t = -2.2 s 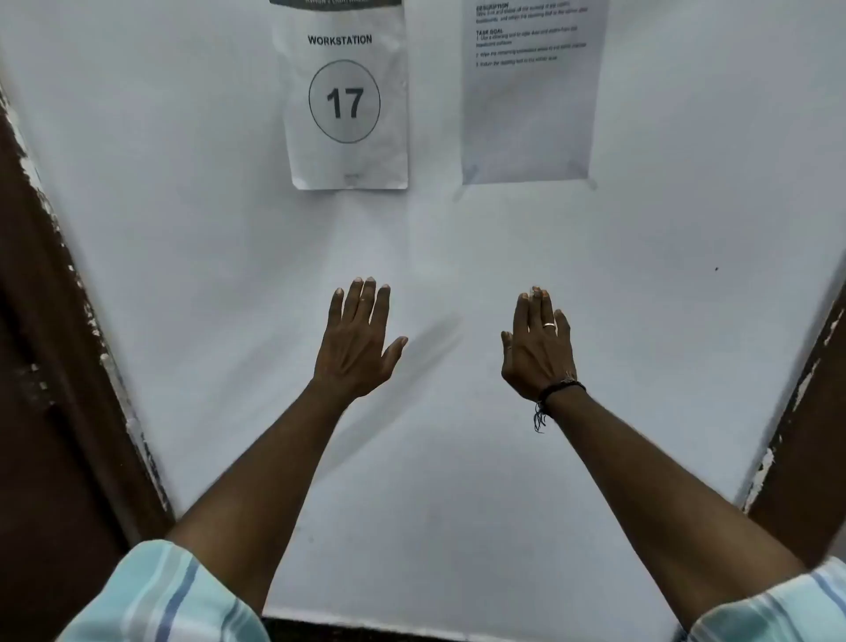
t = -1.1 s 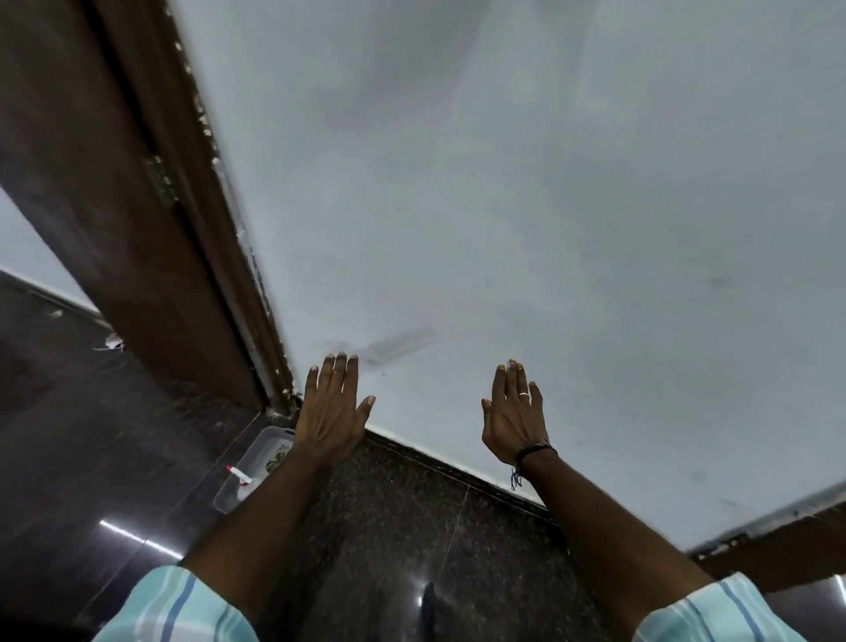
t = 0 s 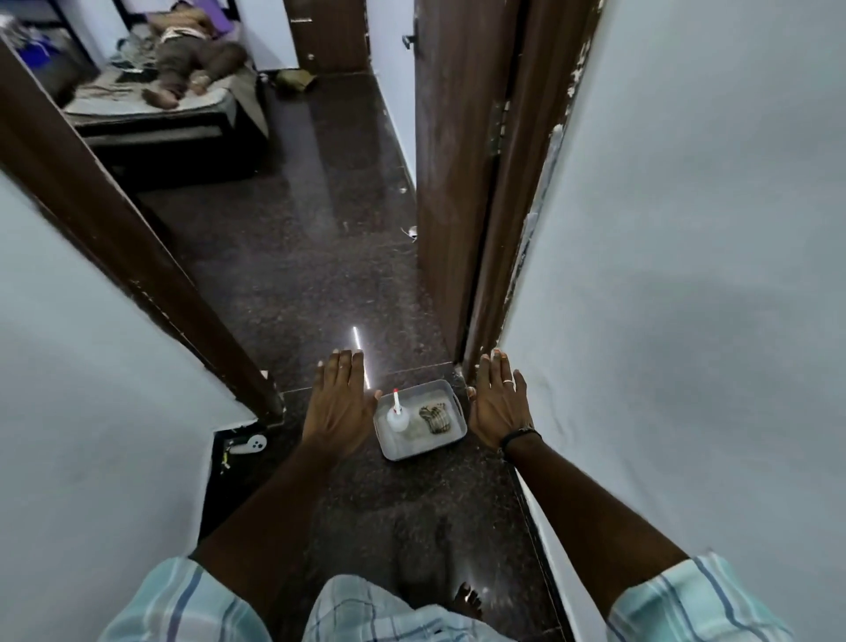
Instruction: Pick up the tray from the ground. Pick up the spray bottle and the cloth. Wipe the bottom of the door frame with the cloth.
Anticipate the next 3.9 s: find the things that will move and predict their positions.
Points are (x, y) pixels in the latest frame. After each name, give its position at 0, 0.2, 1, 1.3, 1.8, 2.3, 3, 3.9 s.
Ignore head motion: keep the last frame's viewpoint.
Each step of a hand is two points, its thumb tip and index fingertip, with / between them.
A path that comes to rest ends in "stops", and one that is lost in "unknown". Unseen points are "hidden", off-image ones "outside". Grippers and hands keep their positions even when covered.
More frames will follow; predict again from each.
white spray bottle with orange nozzle: (398, 414) (398, 414) (398, 414) (398, 414) (398, 414) (398, 414) (432, 415) (417, 427)
beige striped cloth: (435, 418) (435, 418) (435, 418) (435, 418) (435, 418) (431, 414) (475, 427) (476, 385)
left hand: (375, 391)/(353, 356) (376, 385)/(351, 355) (364, 321)/(353, 304) (364, 355)/(359, 348) (385, 420)/(376, 404) (411, 398)/(390, 396) (444, 398)/(444, 393) (430, 405)/(431, 407)
right hand: (475, 388)/(488, 361) (466, 376)/(478, 346) (435, 338)/(439, 323) (433, 366)/(441, 368) (438, 410)/(444, 410) (425, 412)/(437, 412) (479, 429)/(475, 420) (479, 392)/(483, 394)

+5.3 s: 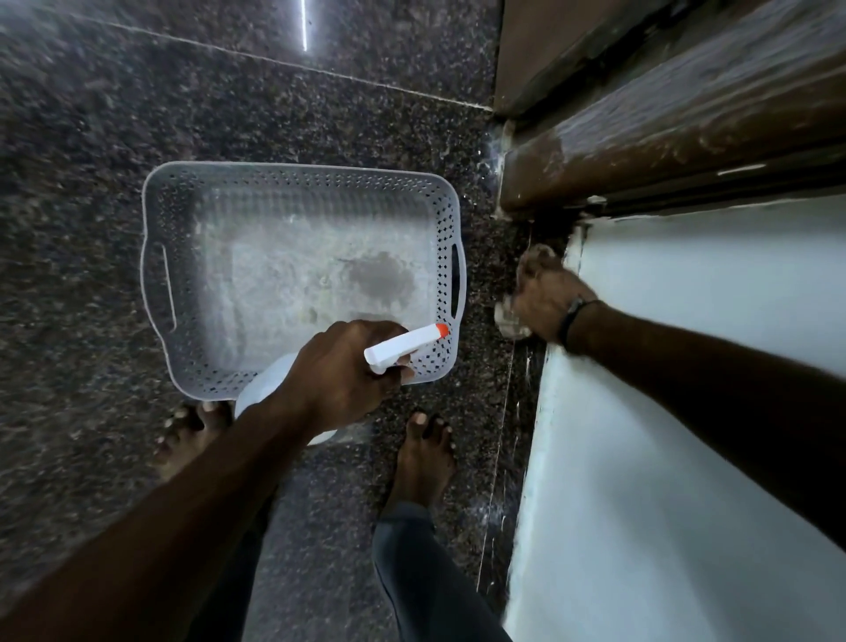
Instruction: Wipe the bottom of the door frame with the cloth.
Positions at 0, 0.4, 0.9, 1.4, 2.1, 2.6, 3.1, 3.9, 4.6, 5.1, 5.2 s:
white spray bottle with orange nozzle: (330, 377) (311, 399) (326, 422) (293, 450) (306, 466) (299, 464) (299, 495) (282, 516) (304, 565) (266, 621) (261, 624)
beige striped cloth: (518, 304) (504, 337) (502, 270) (494, 383) (482, 370) (496, 430) (491, 457) (487, 487) (484, 428) (483, 455) (476, 473)
left hand: (412, 373)/(409, 354) (390, 392)/(395, 371) (405, 419)/(393, 420) (370, 446)/(363, 439) (390, 477)/(368, 468) (382, 489)/(366, 470) (388, 507)/(359, 506) (371, 534)/(365, 509) (395, 588)/(375, 587) outside outside
right hand: (535, 307)/(541, 303) (517, 323)/(523, 319) (522, 297)/(517, 283) (509, 372)/(510, 365) (503, 391)/(498, 377) (505, 403)/(507, 395) (512, 444)/(517, 439) (495, 444)/(500, 427) (503, 455)/(508, 445) (514, 482)/(519, 463) (512, 492)/(508, 467)

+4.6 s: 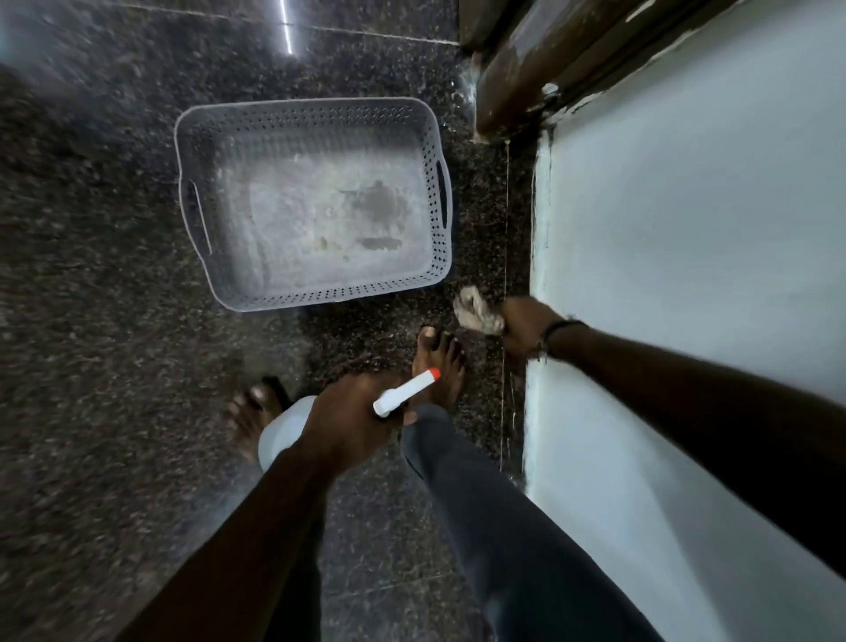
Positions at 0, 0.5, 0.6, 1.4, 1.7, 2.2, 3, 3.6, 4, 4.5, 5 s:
white spray bottle with orange nozzle: (338, 421) (309, 475) (304, 484) (343, 490) (346, 496) (358, 503) (336, 518) (342, 534) (341, 551) (344, 555) (328, 591)
beige striped cloth: (480, 312) (480, 326) (478, 348) (489, 407) (487, 430) (471, 380) (496, 484) (478, 427) (485, 473) (488, 492) (472, 435)
left hand: (413, 413)/(396, 417) (392, 473)/(373, 465) (384, 478)/(366, 472) (413, 484)/(387, 484) (411, 491)/(398, 494) (414, 490)/(407, 499) (401, 511)/(392, 520) (407, 525)/(398, 525) (410, 548)/(405, 540) (410, 562)/(413, 538) (399, 593)/(380, 581)
right hand: (499, 332)/(504, 329) (509, 346)/(513, 335) (510, 360)/(505, 345) (498, 401)/(497, 382) (496, 415)/(494, 404) (497, 374)/(495, 369) (504, 470)/(505, 469) (499, 417)/(499, 411) (501, 481)/(518, 470) (499, 482)/(499, 466) (498, 459)/(501, 439)

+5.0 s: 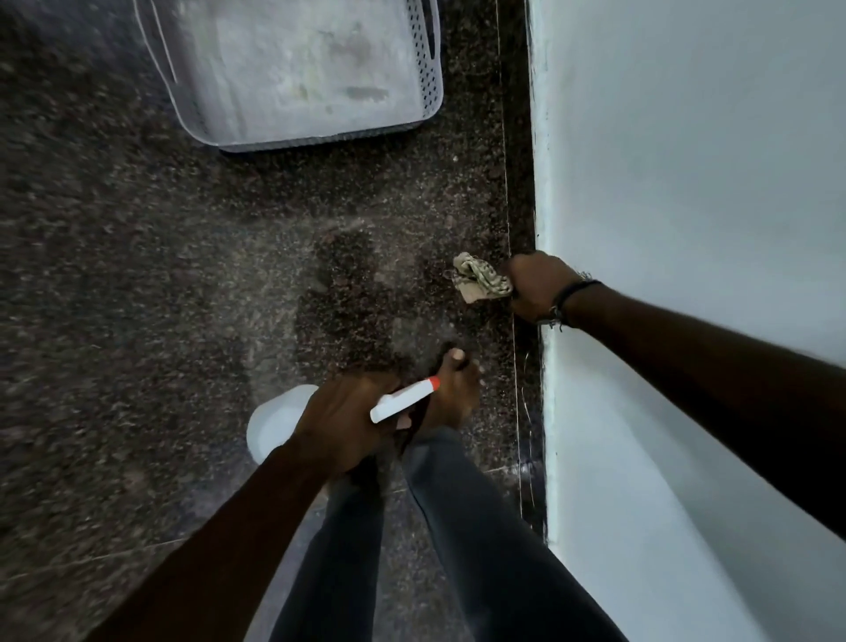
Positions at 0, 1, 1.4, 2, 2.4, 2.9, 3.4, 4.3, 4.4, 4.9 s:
white spray bottle with orange nozzle: (329, 418) (354, 463) (366, 478) (360, 522) (362, 526) (367, 536) (356, 559) (371, 602) (382, 608) (402, 622)
beige striped cloth: (481, 278) (504, 380) (485, 351) (503, 426) (503, 430) (487, 435) (494, 434) (499, 486) (497, 467) (490, 472)
left hand: (410, 418)/(389, 412) (416, 454)/(412, 462) (418, 465)/(417, 468) (422, 511)/(413, 505) (431, 516)/(425, 497) (440, 531)/(432, 508) (418, 544)/(409, 546) (435, 588)/(420, 580) (446, 597)/(432, 581) (464, 610)/(457, 600)
right hand: (512, 297)/(513, 282) (499, 422)/(522, 402) (510, 370)/(515, 353) (505, 415)/(510, 403) (509, 437)/(519, 427) (511, 449)/(515, 434) (523, 430)/(524, 425) (530, 487)/(525, 468) (522, 482)/(525, 463) (520, 471)/(514, 457)

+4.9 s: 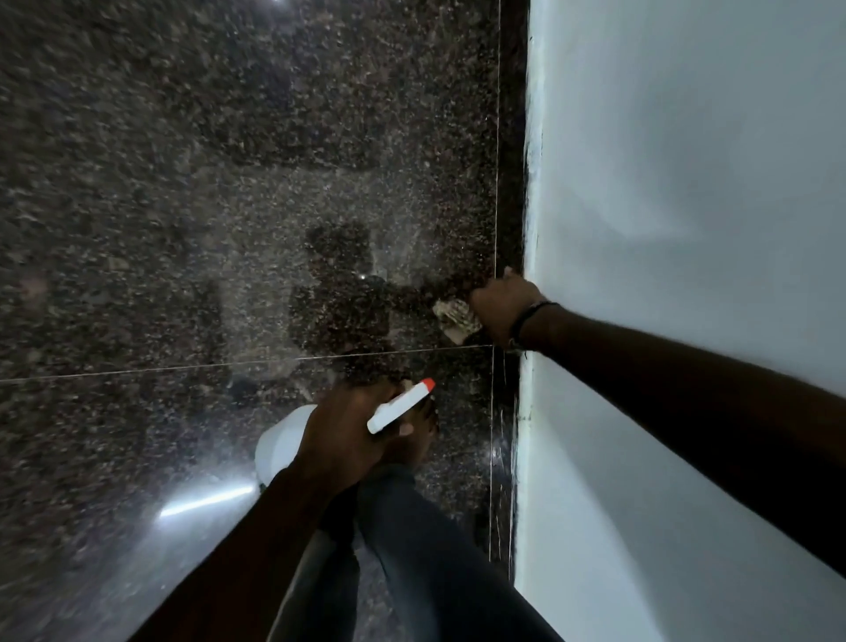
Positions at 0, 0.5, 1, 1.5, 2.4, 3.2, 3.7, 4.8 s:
white spray bottle with orange nozzle: (333, 434) (316, 463) (316, 471) (302, 520) (314, 543) (322, 589) (300, 613) outside
beige striped cloth: (457, 319) (475, 386) (478, 403) (458, 335) (483, 452) (469, 438) (483, 507) (467, 485)
left hand: (410, 429)/(402, 419) (393, 459)/(390, 436) (395, 464)/(408, 423) (380, 514)/(388, 491) (391, 532)/(384, 510) (402, 581)/(396, 550) (389, 605)/(384, 559) (353, 637)/(377, 584)
right hand: (492, 314)/(486, 306) (508, 419)/(505, 392) (504, 409)/(514, 407) (485, 356)/(488, 331) (498, 450)/(511, 467) (474, 430)/(488, 418) (479, 487)/(487, 508) (480, 472)/(480, 465)

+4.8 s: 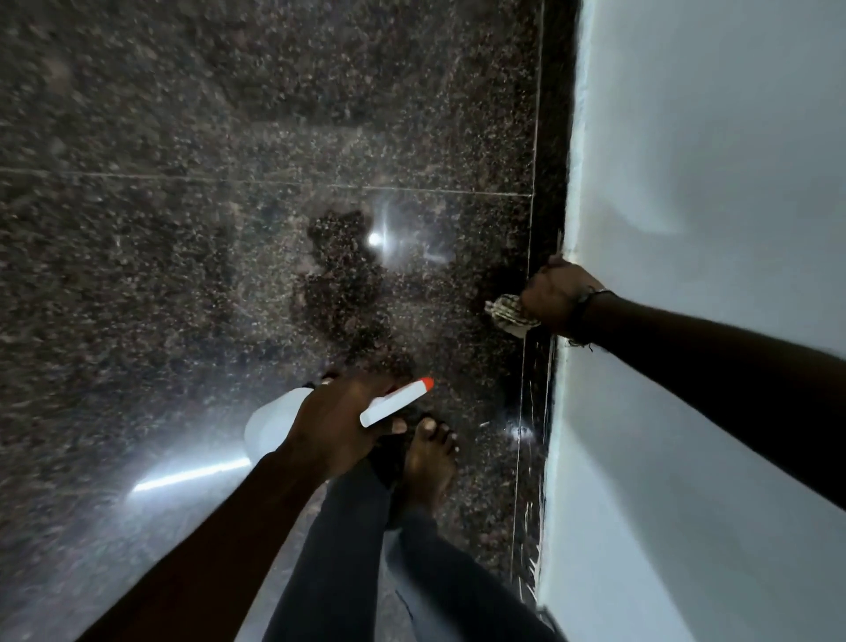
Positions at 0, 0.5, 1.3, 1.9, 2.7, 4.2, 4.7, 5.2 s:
white spray bottle with orange nozzle: (324, 422) (333, 449) (377, 469) (369, 513) (362, 531) (388, 613) outside outside
beige striped cloth: (510, 314) (516, 397) (494, 311) (502, 420) (492, 412) (493, 459) (494, 470) (508, 534)
left hand: (401, 411)/(423, 374) (413, 446)/(400, 421) (445, 465)/(433, 455) (443, 511)/(441, 498) (435, 532)/(429, 511) (457, 609)/(438, 602) (445, 634)/(442, 608) outside/(441, 628)
right hand: (526, 293)/(523, 296) (504, 345)/(522, 333) (529, 342)/(531, 330) (537, 435)/(534, 426) (521, 426)/(519, 408) (513, 492)/(512, 467) (533, 475)/(524, 460) (517, 510)/(517, 502)

